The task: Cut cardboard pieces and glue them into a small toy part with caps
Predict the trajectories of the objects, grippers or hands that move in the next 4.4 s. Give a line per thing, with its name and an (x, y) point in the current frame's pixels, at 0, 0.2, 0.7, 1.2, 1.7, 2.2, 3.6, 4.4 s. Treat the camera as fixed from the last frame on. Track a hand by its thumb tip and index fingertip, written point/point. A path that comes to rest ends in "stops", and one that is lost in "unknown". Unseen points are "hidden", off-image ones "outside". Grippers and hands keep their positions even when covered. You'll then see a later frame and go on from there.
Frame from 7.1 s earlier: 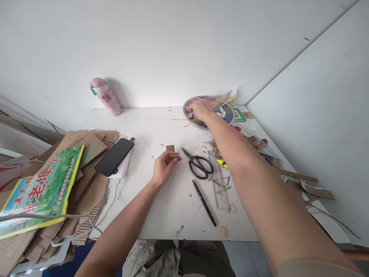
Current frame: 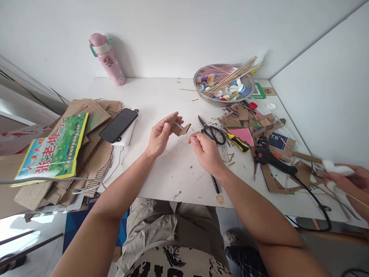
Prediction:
small folded cardboard piece: (179, 128) (179, 128) (181, 132) (183, 132) (183, 134) (181, 132) (181, 135) (188, 138)
thin pink straw: (190, 133) (189, 134) (191, 135) (189, 137) (188, 139) (187, 139) (180, 136) (186, 138)
left hand: (168, 122)/(177, 114) (169, 124)/(178, 116) (175, 129)/(182, 122) (177, 131)/(181, 122) (177, 132)/(183, 123) (183, 141)/(185, 125) (187, 143)/(188, 127) (184, 139)/(184, 126)
right hand: (187, 135)/(188, 146) (188, 138)/(187, 146) (232, 136)/(231, 145) (185, 138)/(187, 146) (185, 137)/(192, 149) (183, 139)/(185, 150) (181, 138)/(185, 148) (186, 136)/(189, 147)

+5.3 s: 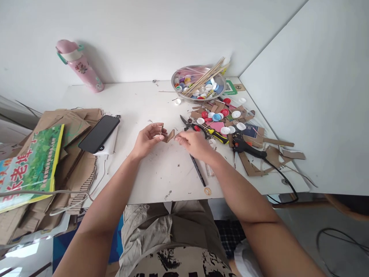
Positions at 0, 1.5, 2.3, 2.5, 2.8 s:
small folded cardboard piece: (167, 135) (160, 131) (164, 128) stops
thin pink straw: (175, 138) (175, 129) (173, 126) stops
right hand: (174, 136)/(176, 142) (182, 106)/(186, 109) (152, 91)/(152, 88) (154, 94)/(154, 89) (144, 90)/(144, 89)

